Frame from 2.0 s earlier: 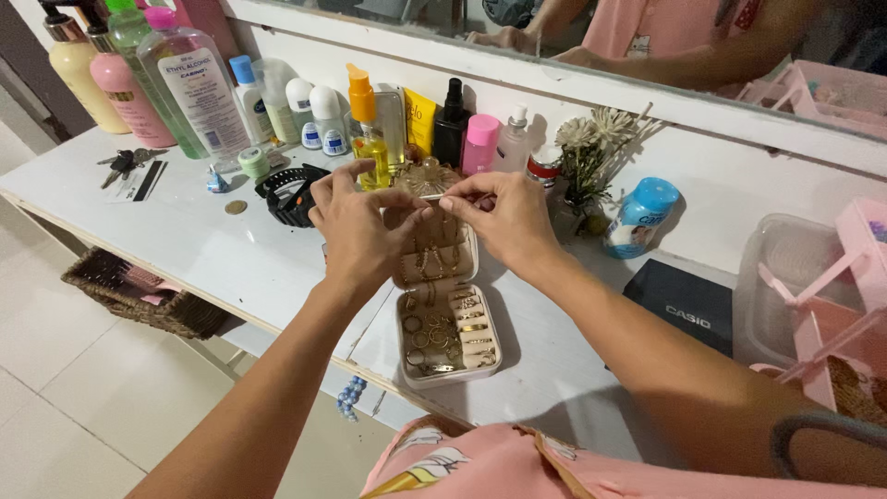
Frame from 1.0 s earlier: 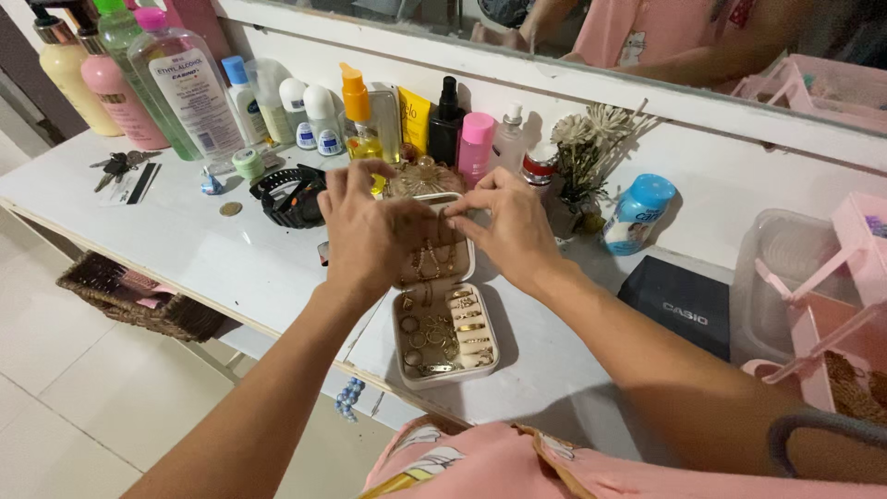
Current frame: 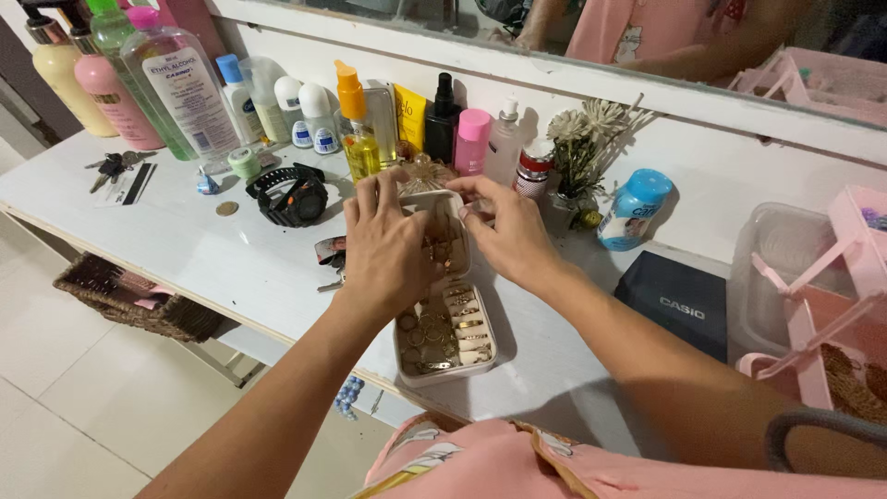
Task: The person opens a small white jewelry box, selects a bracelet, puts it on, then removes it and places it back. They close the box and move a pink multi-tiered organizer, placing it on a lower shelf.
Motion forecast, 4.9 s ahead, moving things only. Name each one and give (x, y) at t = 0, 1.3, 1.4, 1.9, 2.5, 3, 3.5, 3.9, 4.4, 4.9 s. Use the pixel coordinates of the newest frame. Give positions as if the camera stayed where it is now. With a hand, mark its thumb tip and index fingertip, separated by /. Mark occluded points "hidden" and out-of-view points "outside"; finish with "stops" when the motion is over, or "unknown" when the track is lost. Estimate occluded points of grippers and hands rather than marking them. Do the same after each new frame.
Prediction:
gold chain bracelet: (437, 245) (435, 246) (435, 245) (438, 246) (426, 248) (417, 248) (407, 244) stops
left hand: (434, 282)/(424, 230) (434, 243)/(449, 223) (432, 241)/(449, 223) (443, 242)/(443, 222) (424, 249)/(421, 231) (425, 275)/(406, 206) (415, 281)/(398, 209) (413, 277)/(401, 211) (412, 276)/(396, 210) (428, 269)/(394, 218)
right hand: (457, 210)/(451, 188) (465, 208)/(457, 190) (465, 209)/(458, 191) (461, 213)/(458, 192) (453, 213)/(454, 198) (449, 245)/(451, 233) (440, 261)/(448, 238) (435, 234)/(444, 226) (437, 243)/(437, 234) (440, 262)/(457, 254)

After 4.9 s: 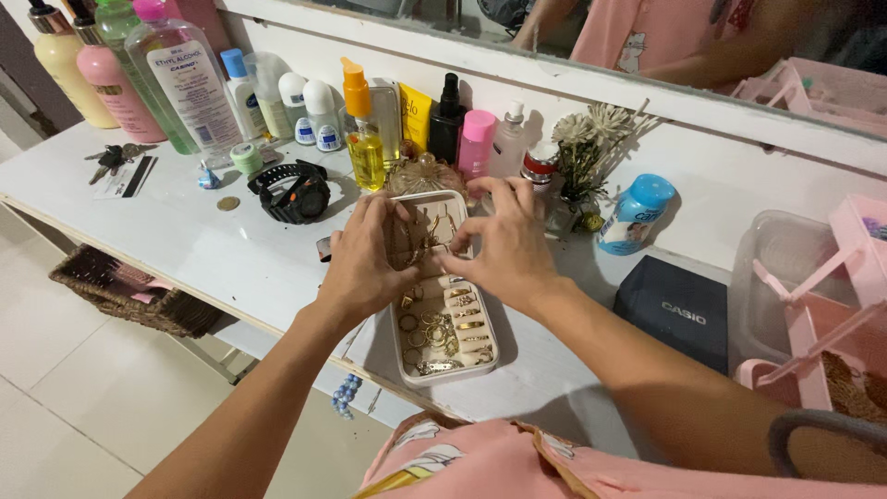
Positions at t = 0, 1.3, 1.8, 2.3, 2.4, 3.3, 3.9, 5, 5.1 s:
left hand: (432, 270)/(399, 218) (419, 270)/(402, 215) (420, 273)/(402, 216) (424, 275)/(404, 217) (421, 276)/(404, 216) (420, 278)/(402, 218) (406, 272)/(402, 219) (400, 263)/(408, 212) (396, 264)/(410, 213)
right hand: (444, 263)/(461, 256) (445, 240)/(453, 235) (434, 254)/(439, 229) (434, 260)/(442, 247) (435, 252)/(445, 245) (439, 255)/(450, 245) (458, 230)/(463, 227) (439, 247)/(425, 239) (434, 254)/(421, 245)

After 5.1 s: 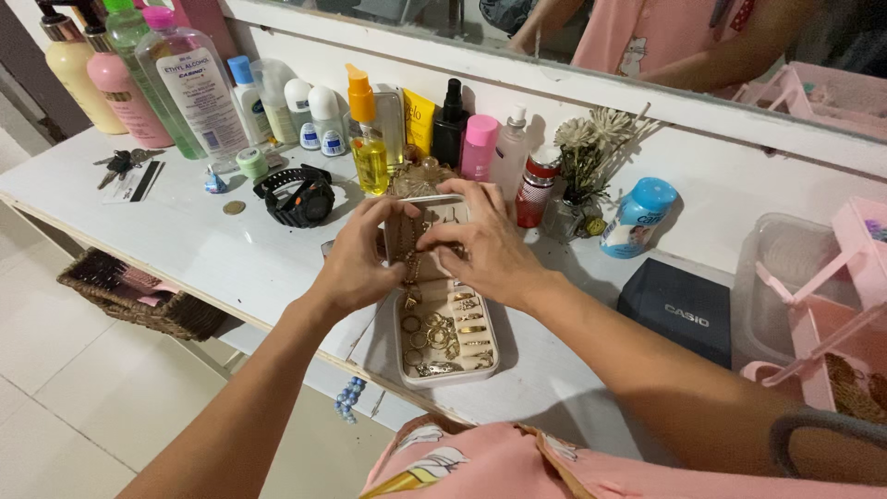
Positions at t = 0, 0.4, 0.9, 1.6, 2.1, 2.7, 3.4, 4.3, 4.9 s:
bunch of gold rings: (431, 333) (431, 333) (431, 333) (431, 333) (431, 333) (412, 330) (446, 297) (452, 313) (449, 328)
left hand: (399, 265)/(413, 215) (403, 259)/(397, 225) (392, 257)/(396, 225) (397, 303)/(379, 266) (393, 325)/(392, 307) (396, 332)/(399, 315) (446, 314)/(435, 306) (432, 329)/(432, 316) (471, 353)/(473, 338)
right hand: (437, 256)/(424, 247) (451, 243)/(453, 234) (439, 231)/(449, 230) (488, 250)/(487, 237) (453, 324)/(451, 315) (447, 336)/(458, 322) (476, 291)/(479, 293) (480, 303)/(479, 291) (508, 305)/(503, 299)

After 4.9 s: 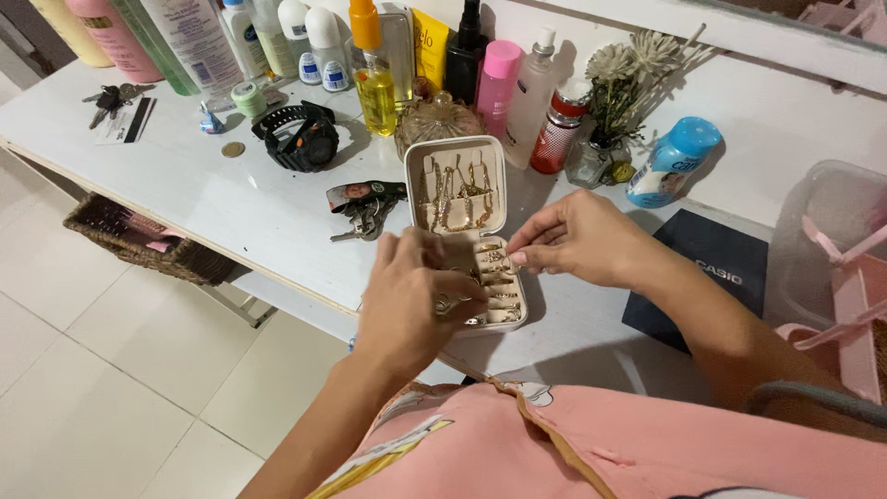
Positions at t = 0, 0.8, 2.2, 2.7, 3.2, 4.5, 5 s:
bunch of gold rings: (449, 299) (463, 285) (411, 269) (410, 268) (410, 267) (407, 261) (395, 260)
left hand: (478, 315)/(480, 299) (478, 295)/(480, 280) (415, 277)/(388, 241) (410, 276)/(388, 242) (412, 275)/(394, 244) (404, 266)/(407, 261) (399, 262)/(404, 256)
right hand: (519, 263)/(514, 255) (515, 252)/(508, 247) (446, 291)/(456, 274) (450, 290)/(458, 272) (450, 290)/(457, 288) (442, 295)/(444, 281) (434, 312)/(439, 292)

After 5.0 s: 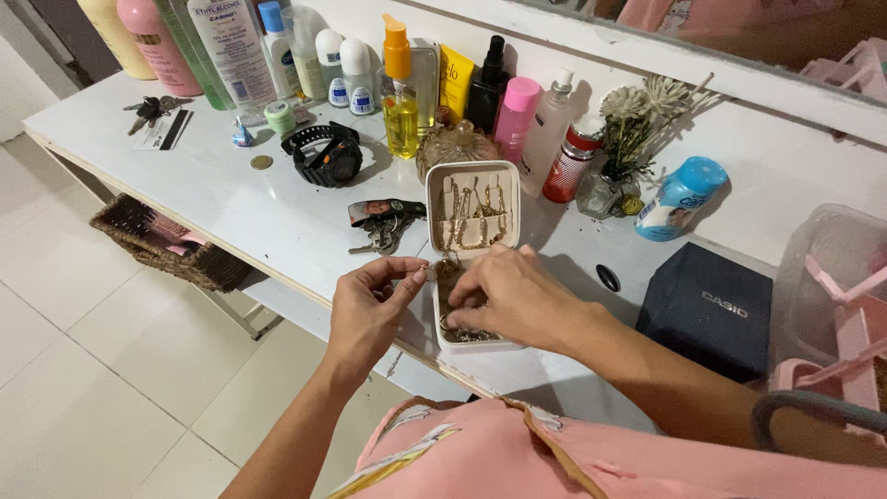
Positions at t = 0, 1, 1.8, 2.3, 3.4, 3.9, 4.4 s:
bunch of gold rings: (425, 270) (444, 275) (456, 267) (450, 270) (434, 275) (444, 279) (445, 274)
left hand: (423, 274)/(427, 269) (436, 280)/(439, 275) (450, 274)/(450, 272) (445, 274)/(447, 269) (437, 280)/(436, 277) (439, 284)/(438, 279) (444, 281)/(444, 269)
right hand: (455, 324)/(460, 306) (461, 282)/(464, 270) (471, 274)/(477, 261) (465, 284)/(468, 270) (457, 318)/(472, 303) (462, 281)/(468, 277) (458, 288)/(461, 274)

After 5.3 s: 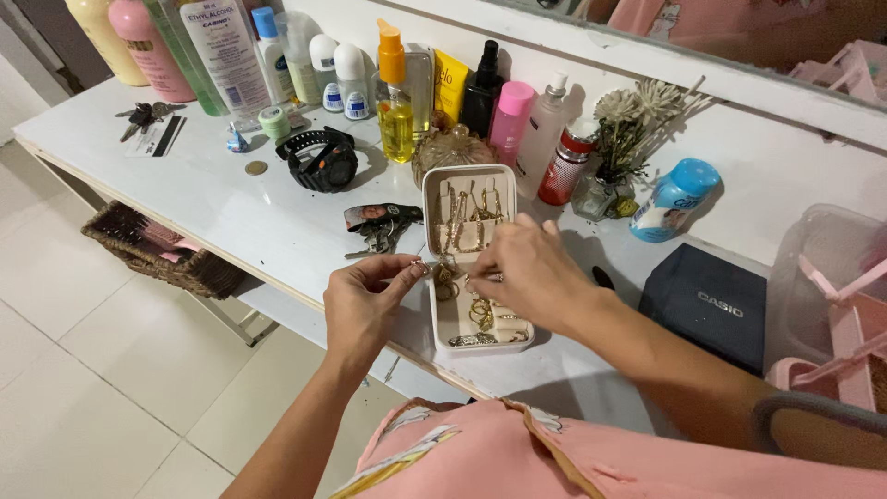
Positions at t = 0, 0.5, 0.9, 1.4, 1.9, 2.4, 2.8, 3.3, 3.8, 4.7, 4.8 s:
bunch of gold rings: (419, 263) (419, 265) (449, 265) (464, 262) (473, 261) (477, 262) (488, 266) (491, 273) stops
left hand: (418, 269)/(416, 264) (418, 269)/(418, 264) (445, 271)/(444, 262) (459, 268)/(460, 258) (465, 270)/(465, 260) (474, 270)/(475, 261) (482, 275)/(485, 264) stops
right hand: (475, 291)/(479, 277) (473, 273)/(480, 267) (477, 250)/(479, 243) (493, 240)/(489, 234) (491, 266)/(489, 224) (495, 268)/(490, 232) (503, 279)/(502, 244) (506, 283)/(507, 252) (508, 284)/(507, 255) stops

